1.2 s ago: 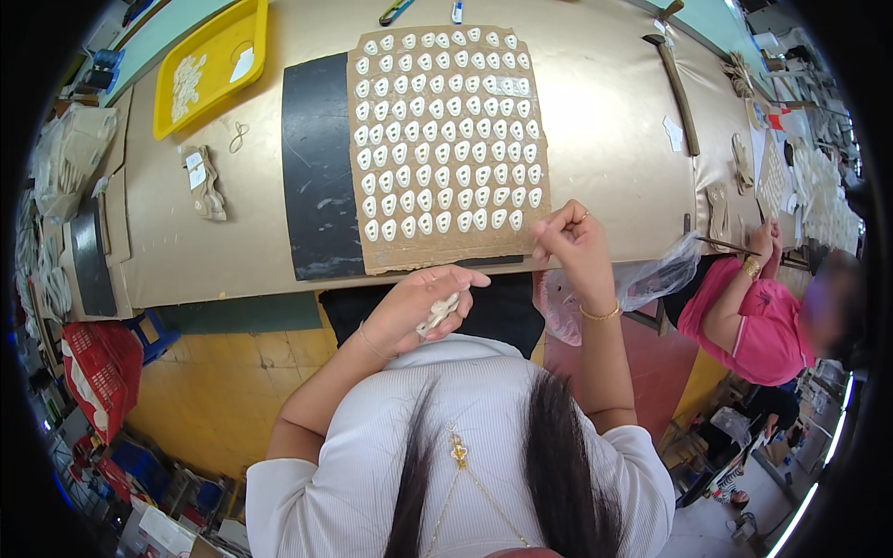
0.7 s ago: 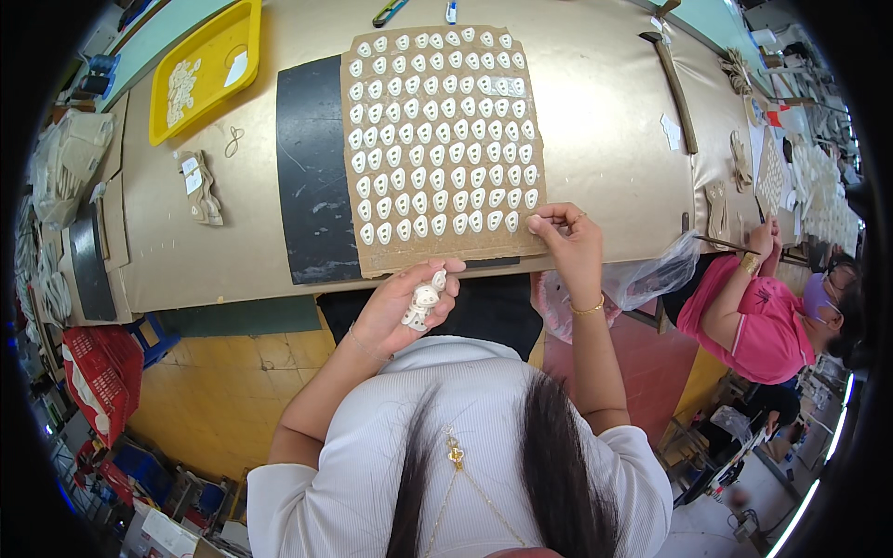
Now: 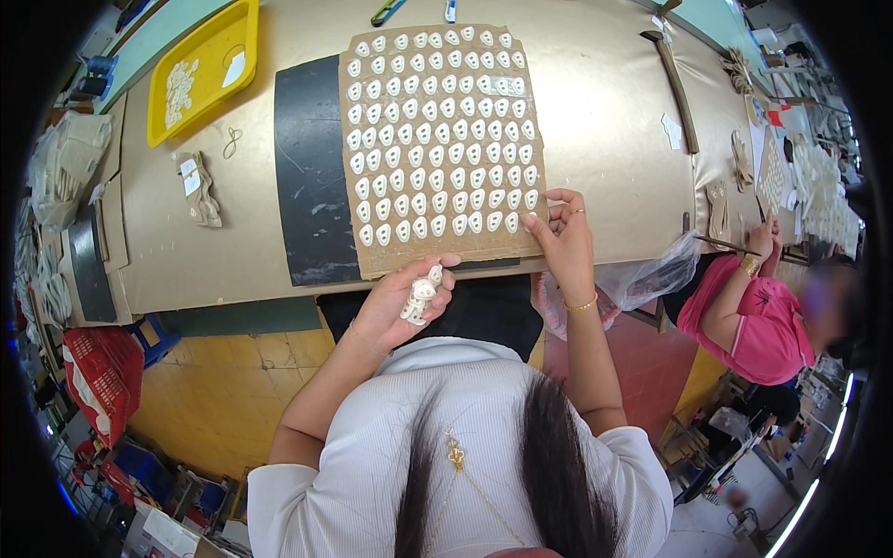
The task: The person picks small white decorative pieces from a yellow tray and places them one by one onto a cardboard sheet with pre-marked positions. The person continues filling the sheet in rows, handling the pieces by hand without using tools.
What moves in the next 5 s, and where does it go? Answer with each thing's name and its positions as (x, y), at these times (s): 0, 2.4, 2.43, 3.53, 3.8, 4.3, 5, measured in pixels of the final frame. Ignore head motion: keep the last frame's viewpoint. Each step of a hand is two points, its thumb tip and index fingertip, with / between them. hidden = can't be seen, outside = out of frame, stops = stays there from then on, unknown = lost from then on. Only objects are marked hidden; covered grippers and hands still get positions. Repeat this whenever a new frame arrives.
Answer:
handful of small white pieces: (421, 296) (443, 299) (444, 299) (432, 291) (431, 289) (441, 290) (443, 297)
small white oval piece: hidden (466, 270) (467, 270) (539, 177) stops
left hand: (429, 259)/(454, 261) (451, 258)/(473, 267) (452, 258)/(475, 267) (429, 247)/(463, 254) (428, 247)/(461, 253) (437, 248)/(471, 262) (448, 257)/(469, 274)
right hand: (525, 217)/(547, 198) (518, 229)/(531, 205) (508, 242)/(519, 217) (535, 173)/(537, 171) (534, 174)/(542, 168) (543, 176)/(565, 157) (476, 285)/(476, 276)

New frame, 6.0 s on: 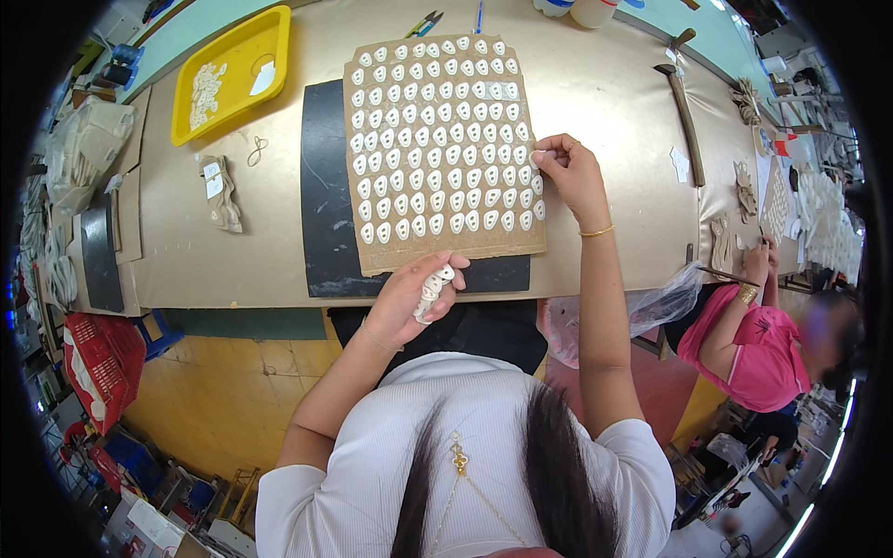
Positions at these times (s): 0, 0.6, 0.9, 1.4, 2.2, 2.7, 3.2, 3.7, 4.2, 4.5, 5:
handful of small white pieces: (434, 290) (433, 288) (433, 291) (432, 292) (420, 281) (426, 278) (430, 282) (422, 272) stops
small white oval piece: hidden (450, 266) (458, 266) (490, 193) (527, 110) stops
left hand: (441, 254)/(462, 265) (440, 252)/(463, 257) (446, 255)/(460, 270) (448, 251)/(473, 261) (433, 241)/(457, 248) (434, 237)/(461, 247) (432, 232)/(462, 254) (417, 221)/(460, 223) (424, 238)/(459, 245) stops
right hand: (535, 155)/(538, 149) (532, 159)/(546, 142) (457, 282)/(452, 255) (511, 192)/(508, 182) (523, 107)/(528, 104) (526, 104)/(545, 90) (447, 263)/(439, 242) (466, 204)/(468, 198) (525, 81)/(528, 77) (517, 82)/(525, 78) (519, 74)/(540, 58)

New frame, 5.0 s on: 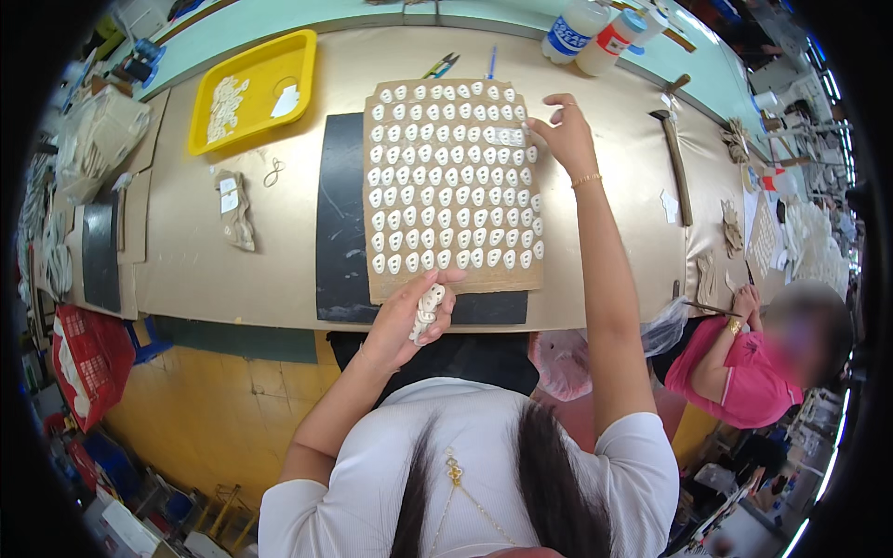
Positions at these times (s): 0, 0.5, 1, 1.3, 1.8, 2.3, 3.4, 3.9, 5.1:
handful of small white pieces: (427, 310) (410, 323) (394, 340) (368, 345) (360, 343) (361, 346) (360, 343) (368, 347) (376, 347)
small white oval piece: hidden hidden hidden hidden hidden (364, 318) (406, 288) hidden (404, 282)
small white oval piece: hidden hidden hidden hidden hidden hidden hidden (380, 317) (425, 283)
left hand: (429, 274)/(459, 276) (421, 297)/(436, 308) (378, 298)/(420, 313) (355, 306)/(391, 311) (349, 313)/(379, 303) (356, 311)/(379, 297) (349, 308)/(372, 295) (357, 307)/(388, 295) (374, 310)/(399, 304)
right hand: (525, 120)/(545, 105) (428, 325)/(431, 302) (411, 296)/(416, 293) (394, 284)/(396, 278) (389, 283)/(391, 276) (397, 274)/(393, 251) (410, 284)/(413, 277) (395, 305)/(390, 294) (431, 278)/(433, 269)

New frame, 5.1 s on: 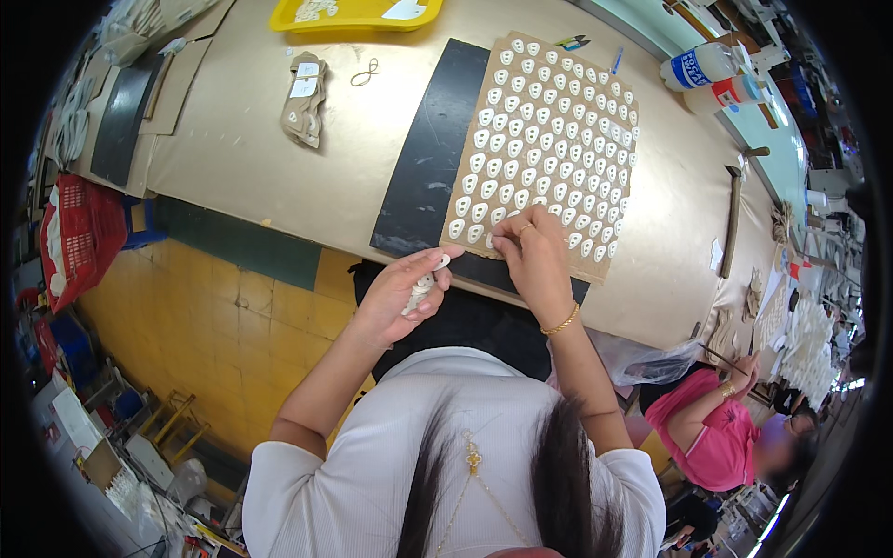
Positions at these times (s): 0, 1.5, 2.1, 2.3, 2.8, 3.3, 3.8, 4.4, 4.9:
handful of small white pieces: (420, 292) hidden (438, 310) (440, 312) (439, 317) (451, 321) (459, 326) (459, 316) (459, 311)
small white oval piece: (442, 261) (490, 264) (505, 276) (515, 241) stops
small white oval piece: hidden hidden hidden hidden hidden (477, 297) (541, 272) (546, 256) (527, 248)
left hand: (433, 251)/(458, 253) (466, 264)/(481, 284) (445, 272)/(470, 271) (453, 279)/(479, 270) (460, 275)/(475, 276) (470, 273)/(480, 288) (472, 282)/(491, 294) (471, 294)/(491, 298) (473, 286)/(491, 276)
right hand: (500, 238)/(505, 230) (505, 283)/(507, 263) (510, 288)/(508, 274) (522, 257)/(519, 245) (522, 265)/(511, 247) (488, 304)/(488, 288) (534, 279)/(540, 272) (546, 258)/(546, 243) (530, 247)/(536, 241)

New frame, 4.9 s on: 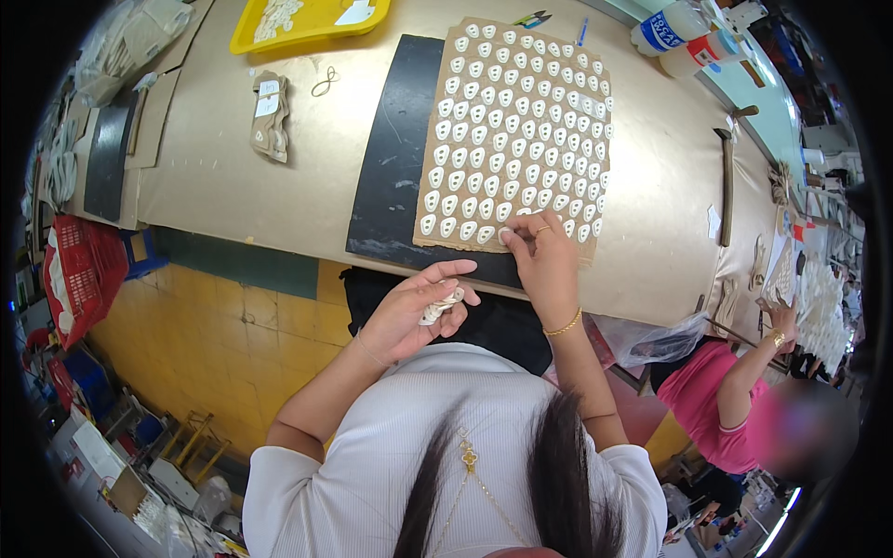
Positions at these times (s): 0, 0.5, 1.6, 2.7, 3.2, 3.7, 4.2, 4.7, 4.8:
handful of small white pieces: (440, 307) (442, 300) (446, 303) (461, 311) (460, 301) (458, 312) stops
small white oval piece: hidden (462, 285) (522, 239) stops
small white oval piece: hidden hidden (472, 277) (546, 250) (538, 240) stops
small white oval piece: hidden hidden hidden hidden (479, 289) (488, 286) (559, 256) (556, 250) (554, 245)
left hand: (451, 281)/(470, 269) (449, 269)/(459, 271) (461, 264)/(471, 276) (473, 280)/(494, 281) (474, 267)/(496, 271) (479, 278)/(478, 297) (485, 275)/(489, 290) (489, 279)/(500, 283) (488, 279)/(500, 284)
right hand: (509, 234)/(515, 228) (481, 291)/(477, 271) (526, 239)/(531, 230) (547, 251)/(546, 242) (544, 241)/(555, 226) (494, 301)/(493, 285) (564, 256)/(561, 247) (561, 245)/(562, 240) (560, 241)/(559, 238)

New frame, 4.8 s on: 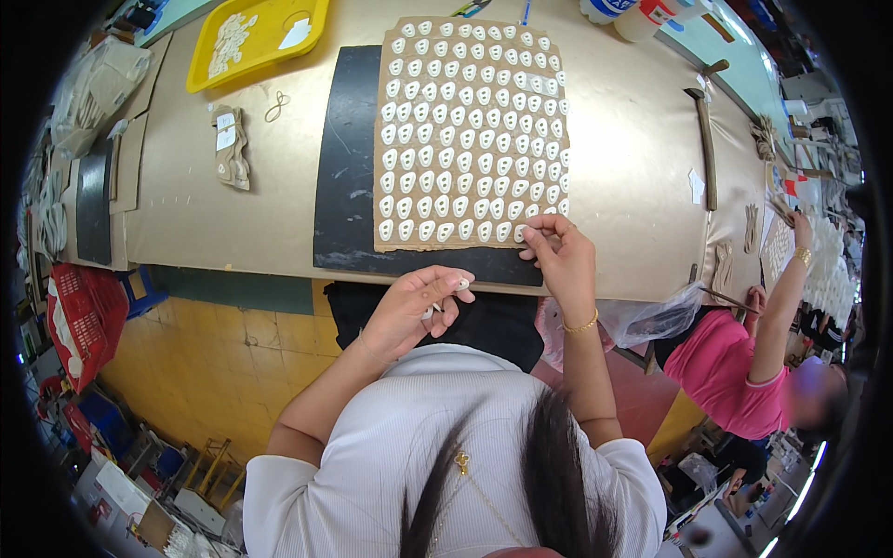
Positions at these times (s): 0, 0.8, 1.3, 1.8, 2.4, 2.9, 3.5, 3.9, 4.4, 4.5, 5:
handful of small white pieces: (431, 310) (437, 313) (450, 299) (457, 295) (450, 288) (460, 303) (456, 299) (459, 307) (461, 315) (461, 314) (412, 270)
small white oval piece: (463, 283) (473, 287) (535, 252) (535, 234) stops
small white oval piece: hidden hidden hidden hidden (477, 293) (559, 237) (549, 235) stops
small white oval piece: hidden hidden hidden hidden hidden hidden hidden (483, 296) (482, 290) (484, 289) (583, 161)
left hand: (453, 276)/(469, 280) (460, 280)/(457, 297) (456, 275)/(476, 274) (464, 281)/(474, 281) (465, 282)/(471, 285) (470, 281)/(484, 289) (465, 278)/(483, 281) (477, 283)/(481, 288) (476, 276)/(474, 299) (475, 273)/(478, 297) (422, 231)/(441, 243)
right hand: (528, 228)/(527, 225) (483, 298)/(477, 268) (536, 255)/(535, 246) (537, 235)/(543, 225) (483, 303)/(479, 282) (556, 236)/(558, 226) (547, 235)/(566, 220) (533, 261)/(552, 232) (484, 294)/(494, 284) (485, 293)/(495, 286) (583, 163)/(580, 146)

